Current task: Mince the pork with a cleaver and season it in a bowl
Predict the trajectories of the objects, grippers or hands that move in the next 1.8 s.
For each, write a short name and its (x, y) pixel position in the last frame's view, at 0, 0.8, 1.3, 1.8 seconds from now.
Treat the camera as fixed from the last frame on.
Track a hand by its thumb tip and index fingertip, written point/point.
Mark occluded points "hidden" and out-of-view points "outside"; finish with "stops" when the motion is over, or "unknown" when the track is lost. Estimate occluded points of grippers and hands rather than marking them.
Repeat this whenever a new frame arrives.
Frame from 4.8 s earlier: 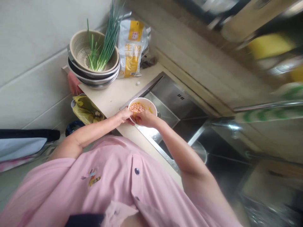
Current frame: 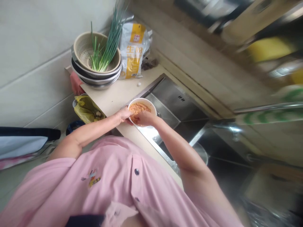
white bowl of minced pork: (142, 112) (158, 119) (167, 120) (167, 119)
left hand: (136, 116)/(137, 110) (151, 120)/(153, 115) (161, 122)/(163, 116) (165, 119)/(162, 116)
right hand: (138, 118)/(136, 117) (151, 123)/(150, 122) (160, 122)/(158, 121) (156, 118)/(157, 114)

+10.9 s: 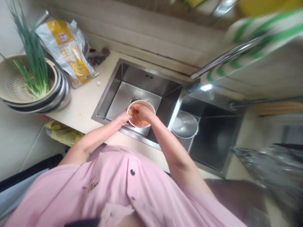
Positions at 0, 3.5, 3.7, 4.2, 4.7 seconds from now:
white and yellow starch bag: (68, 52) (68, 52) (68, 52) (70, 57) (72, 61)
left hand: (137, 117)/(136, 110) (140, 113)/(139, 109) (109, 92)/(103, 87) unknown

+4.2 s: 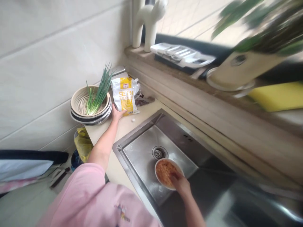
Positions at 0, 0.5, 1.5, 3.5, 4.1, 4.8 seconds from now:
white and yellow starch bag: (126, 95) (126, 97) (127, 98) (153, 161) stops

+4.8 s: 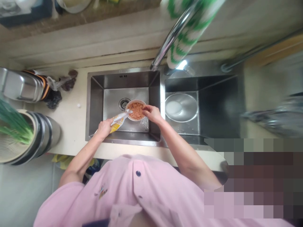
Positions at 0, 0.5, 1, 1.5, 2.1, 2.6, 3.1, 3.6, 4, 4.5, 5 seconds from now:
right hand: (144, 112)/(142, 111) (137, 113)/(140, 113) (134, 110)/(138, 109) (143, 107)/(144, 107) (139, 112)/(140, 112) (140, 111)/(141, 111) (140, 111)/(141, 111) (141, 110)/(141, 110) (141, 110)/(142, 111) (138, 114)/(140, 114) unknown

